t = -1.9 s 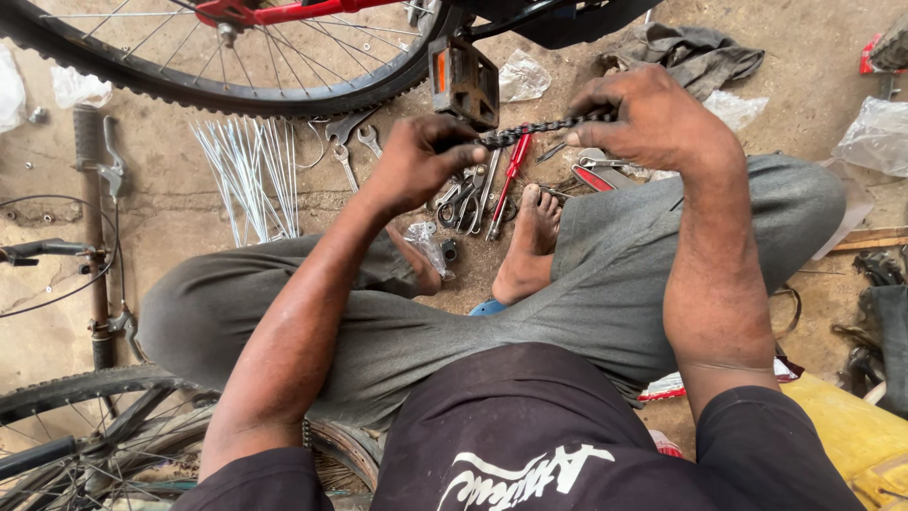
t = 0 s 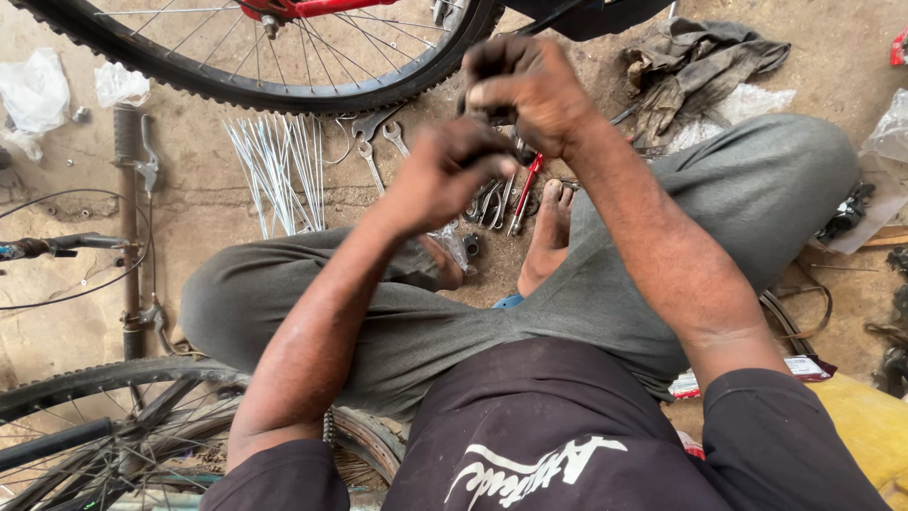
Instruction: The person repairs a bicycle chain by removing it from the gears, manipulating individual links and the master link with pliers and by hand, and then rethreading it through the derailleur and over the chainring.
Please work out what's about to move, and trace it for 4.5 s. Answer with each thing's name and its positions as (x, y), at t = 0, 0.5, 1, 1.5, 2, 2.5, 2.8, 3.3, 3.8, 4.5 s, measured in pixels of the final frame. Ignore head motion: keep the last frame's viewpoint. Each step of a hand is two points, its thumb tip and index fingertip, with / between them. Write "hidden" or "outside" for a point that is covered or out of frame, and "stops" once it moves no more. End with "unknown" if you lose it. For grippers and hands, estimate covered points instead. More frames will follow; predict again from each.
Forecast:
black bicycle chain: (490, 116) (548, 93) (607, 69) (493, 125) (496, 125) (491, 123) (491, 120) (471, 129) (479, 137) (485, 117)
left hand: (509, 164)/(510, 158) (502, 160)/(497, 147) (475, 131)/(469, 116) (481, 117)/(478, 114) (458, 126)/(447, 121) (450, 130)/(442, 128) (450, 117)/(438, 118) (472, 141)/(461, 139) (430, 169)/(429, 151) (435, 143)/(418, 137)

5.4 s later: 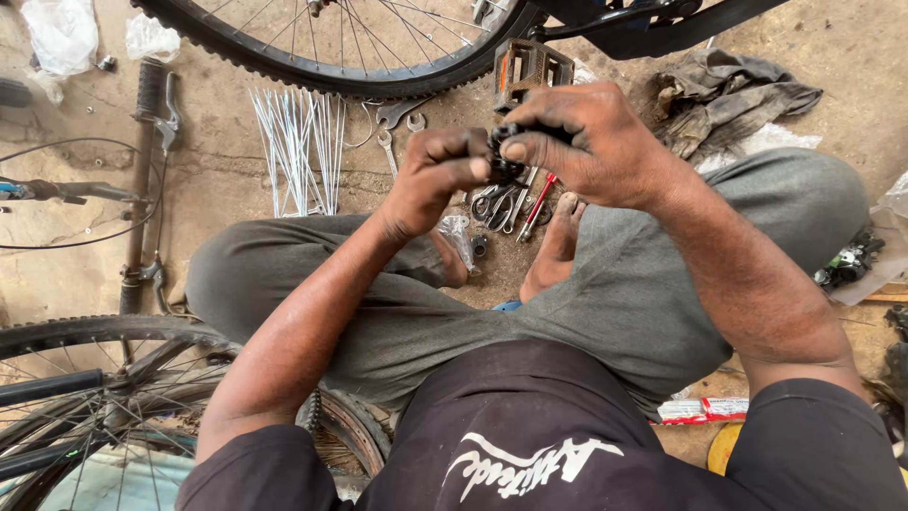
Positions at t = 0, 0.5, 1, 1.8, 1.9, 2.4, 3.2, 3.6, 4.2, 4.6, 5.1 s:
black bicycle chain: (501, 152) (482, 134) (565, 108) (568, 112) (500, 137) (491, 153) (554, 132) (541, 144) (508, 130) (523, 161) (458, 153)
left hand: (485, 164)/(478, 176) (454, 128)/(453, 156) (453, 136)/(440, 141) (429, 146)/(433, 136) (453, 152)/(457, 146) (490, 167)/(488, 160) (477, 154)/(481, 137) (487, 148)/(488, 71) (468, 118)/(503, 58) (472, 216)/(527, 159) (373, 149)/(353, 112)
right hand: (510, 152)/(508, 134) (512, 94)/(520, 99) (674, 93)/(687, 81) (643, 165)/(642, 135) (596, 149)/(588, 116) (487, 176)/(511, 175) (617, 119)/(616, 104) (615, 147)/(617, 122) (492, 191)/(513, 148) (522, 176)/(516, 130) (529, 183)/(539, 164)

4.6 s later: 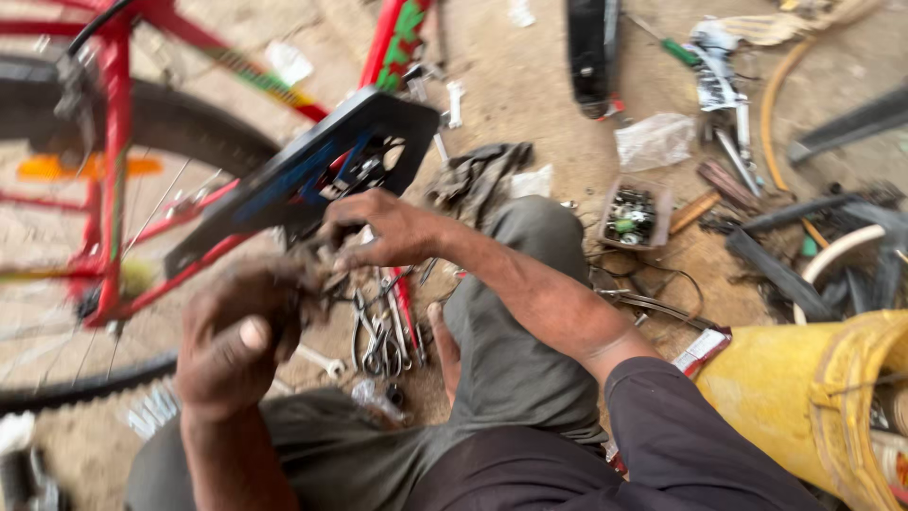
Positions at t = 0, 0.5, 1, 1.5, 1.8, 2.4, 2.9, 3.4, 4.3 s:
black bicycle chain: (315, 270) (282, 288) (243, 329) (342, 220) (370, 202) (312, 284) (231, 218) (258, 147) (323, 131)
left hand: (255, 329)/(295, 269) (193, 321)/(162, 302) outside (156, 352)/(140, 332) (161, 346)/(175, 342) (302, 291)/(303, 280) (151, 240)/(142, 240) (213, 198)/(201, 184) (334, 142)/(321, 113)
right hand: (338, 279)/(321, 250) (361, 281)/(365, 262) (438, 203)/(429, 186) (503, 105)/(512, 86) (504, 107)/(511, 85) (309, 299)/(329, 280) (344, 207)/(342, 183) (325, 106)/(331, 78) (336, 129)/(326, 122)

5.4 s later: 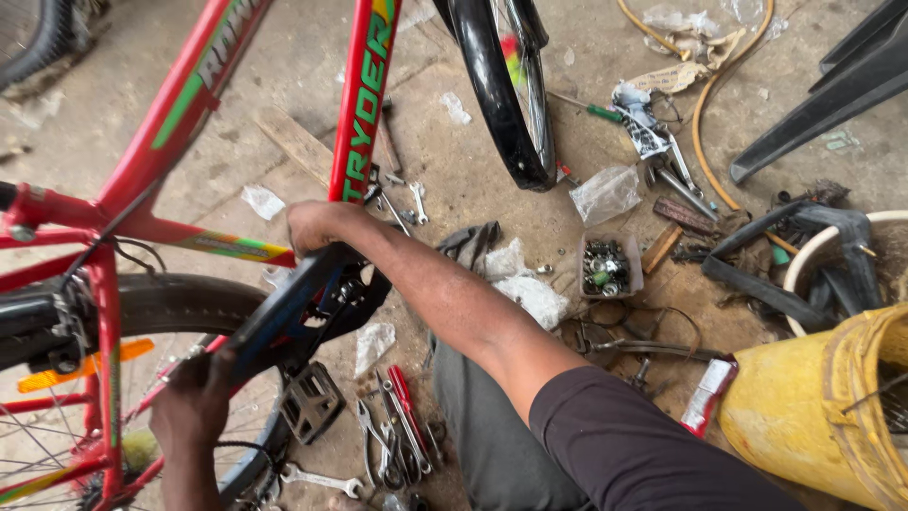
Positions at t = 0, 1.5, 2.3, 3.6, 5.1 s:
black bicycle chain: (244, 446) outside outside outside outside
bicycle pedal with crank: (311, 402) (311, 402) (311, 402) (311, 402) (261, 432)
left hand: (229, 354)/(212, 360) (281, 313)/(255, 281) (277, 311)/(265, 292) (275, 314)/(272, 292) (292, 277)/(290, 269)
right hand: (304, 261)/(307, 249) (296, 269)/(283, 271) (302, 262)/(296, 258) (333, 230)/(325, 232) (273, 450)/(268, 443)

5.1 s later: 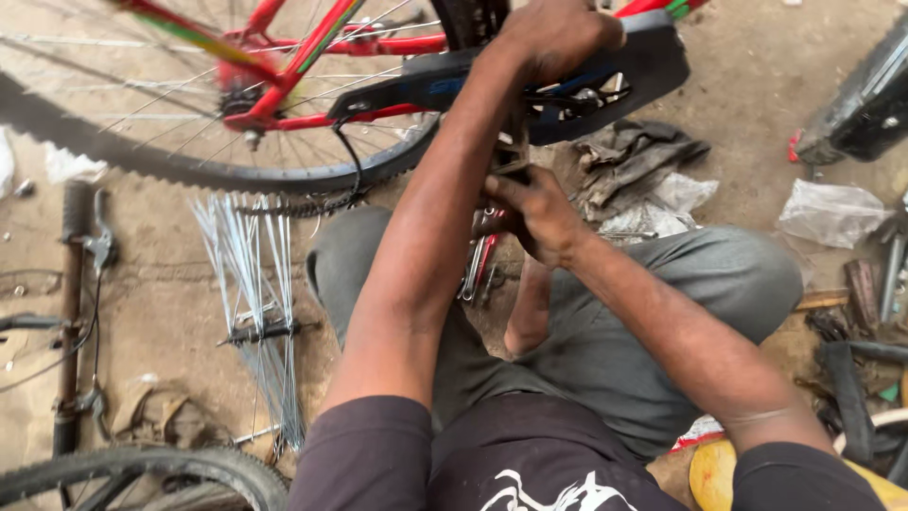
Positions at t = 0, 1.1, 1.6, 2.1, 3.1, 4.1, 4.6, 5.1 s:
black bicycle chain: (352, 177) (341, 172) (367, 145) (325, 136) (316, 172) (326, 167) (320, 149) (325, 146)
bicycle pedal with crank: (504, 153) (520, 118) (546, 100) (561, 91) (578, 70) (702, 74) (734, 78) (733, 78)
left hand: (615, 39)/(606, 31) (559, 21)/(539, 21) (377, 131)/(339, 124) (338, 99)/(320, 99) (326, 85)/(323, 78) (300, 83)/(298, 67) (304, 87)/(295, 69) (406, 137)/(387, 135)
right hand: (489, 178)/(471, 169) (531, 148)/(503, 149) (555, 132)/(523, 129) (574, 116)/(544, 121) (598, 109)/(558, 88) (766, 54)/(700, 76) (782, 80)/(742, 77) (775, 84)/(752, 66)

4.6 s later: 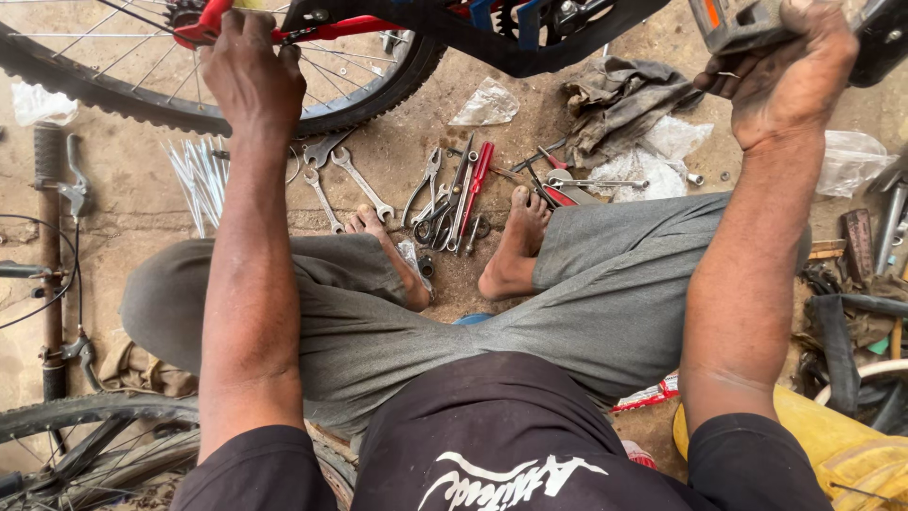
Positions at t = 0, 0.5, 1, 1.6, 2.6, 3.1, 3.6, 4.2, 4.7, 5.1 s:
black bicycle chain: (291, 114) (291, 108) (291, 108) hidden (287, 157) (308, 127) (304, 152) (310, 96) (299, 91) (330, 79)
bicycle pedal with crank: (745, 21) (744, 22) (791, 25) (756, 67) (754, 53) (768, 63) (712, 55) (721, 47) (703, 86) (674, 104)
left hand: (279, 49)/(268, 29) (391, 102)/(371, 101) (522, 82)/(544, 79) (483, 66)/(495, 63) (492, 60)/(506, 54) (525, 47)/(541, 40) (414, 145)/(433, 139) (286, 96)/(299, 93) (283, 65)/(287, 72) (347, 82)/(371, 76)
right hand: (799, 21)/(753, 20) (791, 26)/(767, 7) (795, 45)/outside (756, 80)/(805, 35) (740, 75)/(783, 39) (767, 78)/(759, 68) (700, 71)/(746, 41) (710, 70)/(751, 51) (691, 105)/(730, 88) (671, 119)/(714, 101)

